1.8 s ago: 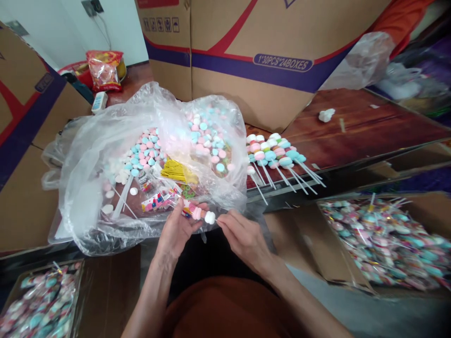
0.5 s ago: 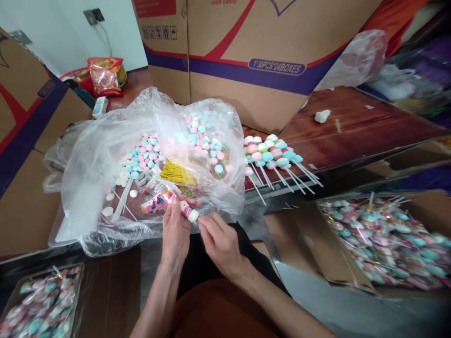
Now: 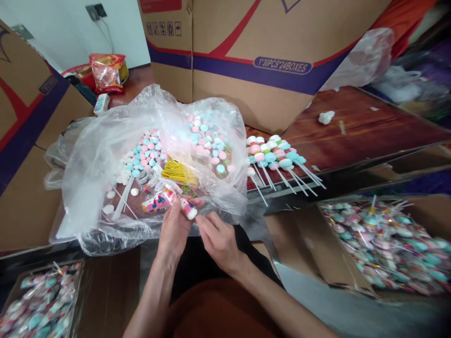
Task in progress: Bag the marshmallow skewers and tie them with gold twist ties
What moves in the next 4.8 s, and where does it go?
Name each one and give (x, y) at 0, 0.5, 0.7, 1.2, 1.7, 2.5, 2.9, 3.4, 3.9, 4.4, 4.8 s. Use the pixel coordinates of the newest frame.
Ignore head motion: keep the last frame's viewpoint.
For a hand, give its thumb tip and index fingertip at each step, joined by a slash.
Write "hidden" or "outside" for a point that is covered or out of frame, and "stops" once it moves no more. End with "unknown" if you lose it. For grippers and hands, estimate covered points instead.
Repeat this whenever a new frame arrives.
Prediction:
pink and white marshmallow skewer: (185, 206) (185, 202) (180, 204) (180, 203) (178, 204) (178, 199) (180, 196) (180, 196) (182, 197) (182, 201) (182, 202)
clear printed candy bag: (176, 197) (171, 191) (172, 194) (173, 194) (171, 196) (171, 192) (172, 189) (172, 188) (173, 189) (173, 193) (175, 195)
left hand: (179, 194)/(190, 198) (183, 196)/(194, 200) (175, 192)/(183, 197) (180, 196)/(189, 199) (185, 200)/(187, 200) (181, 196)/(186, 198) (182, 208)/(181, 209) (183, 207)/(184, 210) (180, 205)/(184, 212) (181, 206)/(180, 211) (181, 211)/(183, 216)
right hand: (204, 221)/(194, 220) (201, 219)/(188, 214) (203, 223)/(193, 224) (200, 224)/(190, 219) (195, 224)/(186, 219) (196, 218)/(184, 211) (199, 215)/(188, 210) (199, 219)/(188, 211) (203, 216)/(191, 211) (202, 223)/(190, 213) (201, 226)/(188, 214)

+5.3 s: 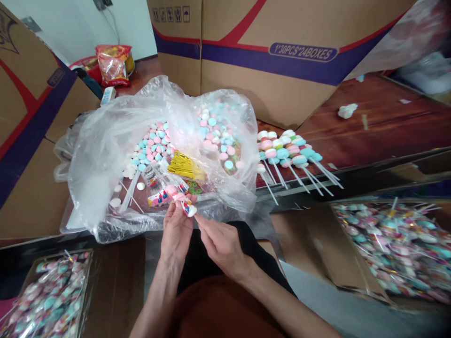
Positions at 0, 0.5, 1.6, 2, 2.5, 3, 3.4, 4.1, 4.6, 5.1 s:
pink and white marshmallow skewer: (183, 202) (183, 204) (192, 208) (192, 209) (184, 208) (181, 204) (181, 195) (169, 193) (158, 194) (145, 201)
clear printed candy bag: (177, 195) (178, 197) (187, 201) (187, 201) (178, 202) (176, 200) (178, 193) (168, 191) (158, 194) (145, 201)
left hand: (182, 200)/(182, 199) (175, 202)/(176, 191) (183, 199)/(194, 200) (185, 200)/(196, 201) (176, 200)/(182, 202) (186, 201)/(190, 204) (180, 204)/(192, 200) (181, 201)/(190, 201) (170, 204)/(183, 199) (166, 210)/(173, 208)
right hand: (204, 226)/(189, 211) (204, 229)/(194, 220) (205, 212)/(197, 214) (205, 213)/(199, 217) (215, 217)/(213, 222) (204, 229)/(195, 230) (202, 221)/(198, 227) (194, 223)/(197, 238) (184, 220)/(187, 232) (166, 213)/(173, 224)

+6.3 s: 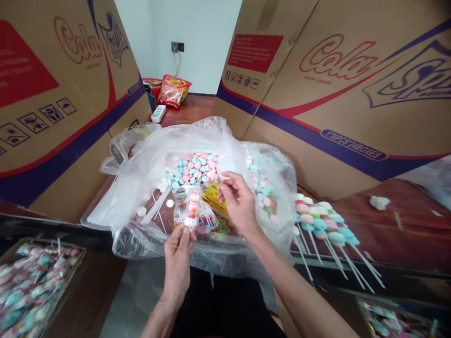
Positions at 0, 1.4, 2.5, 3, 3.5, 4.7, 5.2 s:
pink and white marshmallow skewer: (192, 207) (229, 225) (219, 308) (257, 255) hidden hidden hidden
clear printed candy bag: (192, 206) (230, 222) (217, 314) (256, 250) hidden hidden hidden
gold twist tie: (221, 182) (226, 246) (236, 265) hidden hidden hidden hidden
clear printed candy bag: hidden hidden hidden hidden (186, 206) (264, 265) (270, 263)
left hand: (191, 226)/(193, 237) (222, 243)/(218, 244) (210, 251)/(221, 259) unknown
right hand: (222, 186)/(220, 179) (227, 248)/(226, 252) (244, 262)/(238, 271) (287, 308)/(272, 326) unknown

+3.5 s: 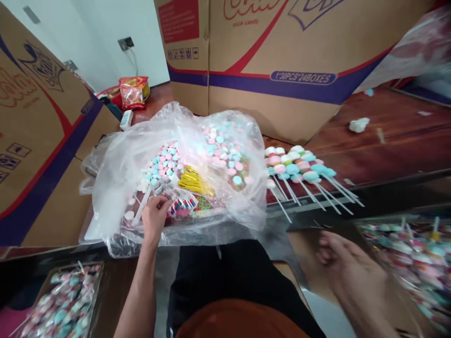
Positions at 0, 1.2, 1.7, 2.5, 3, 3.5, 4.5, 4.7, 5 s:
clear printed candy bag: (168, 199) (229, 226) (235, 222) (203, 206) (195, 204) (193, 210) (190, 210) (188, 211) (192, 207)
pink and white marshmallow skewer: hidden hidden hidden (272, 166) (249, 207) (242, 225) (233, 225) (233, 228) (232, 222)
left hand: (170, 200)/(169, 202) (221, 218)/(220, 224) (222, 215)/(216, 216) (195, 199)/(195, 205) (187, 197)/(188, 206) (187, 201)/(192, 204) (184, 200)/(189, 204) (185, 200)/(190, 202) (183, 202)/(188, 205)

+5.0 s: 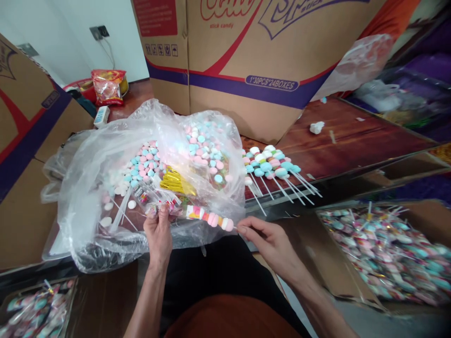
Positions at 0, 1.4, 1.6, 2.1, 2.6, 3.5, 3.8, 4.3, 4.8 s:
clear printed candy bag: (173, 208) (169, 210) (176, 211) (167, 205) (140, 221) (149, 202) (148, 201) (170, 195) (183, 202)
pink and white marshmallow skewer: (213, 220) (183, 217) (181, 214) (167, 207) (139, 221) (149, 206) (149, 204) (170, 198) (183, 205)
gold twist tie: hidden hidden hidden hidden hidden hidden (176, 175) (178, 216) (182, 227)
left hand: (164, 204)/(169, 206) (176, 210)/(184, 211) (183, 214)/(188, 213) (182, 218)/(187, 217) (153, 234)/(161, 227) (152, 221)/(157, 228) (155, 217)/(153, 220) (173, 219)/(170, 218) (179, 221)/(182, 227)
right hand: (239, 226)/(238, 236) (209, 232)/(202, 239) (205, 228)/(201, 235) (197, 237)/(203, 254) (165, 233)/(168, 251) (185, 177)/(182, 178) (179, 180)/(171, 173) (178, 216)/(180, 218) (184, 221)/(189, 227)

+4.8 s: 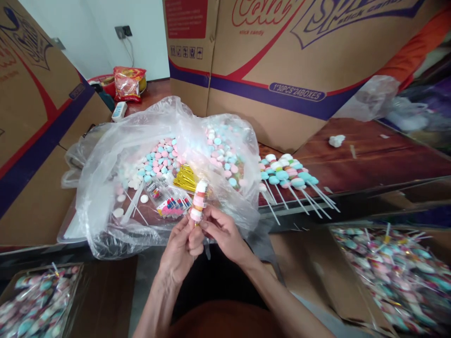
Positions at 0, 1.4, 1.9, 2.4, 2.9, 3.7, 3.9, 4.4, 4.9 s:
clear printed candy bag: (199, 201) (261, 228) (353, 244) hidden hidden hidden hidden hidden hidden
pink and white marshmallow skewer: (199, 204) (260, 231) (352, 247) hidden hidden hidden hidden hidden hidden
gold twist tie: (197, 225) (269, 242) hidden hidden hidden hidden hidden hidden hidden
clear printed candy bag: hidden hidden hidden (161, 198) (209, 211) (228, 220) (220, 213) (200, 209) (206, 214)
blue and white marshmallow skewer: hidden hidden hidden hidden hidden hidden hidden (277, 177) (238, 189)
right hand: (199, 219)/(203, 226) (261, 242)/(254, 244) (345, 275)/(331, 273) unknown

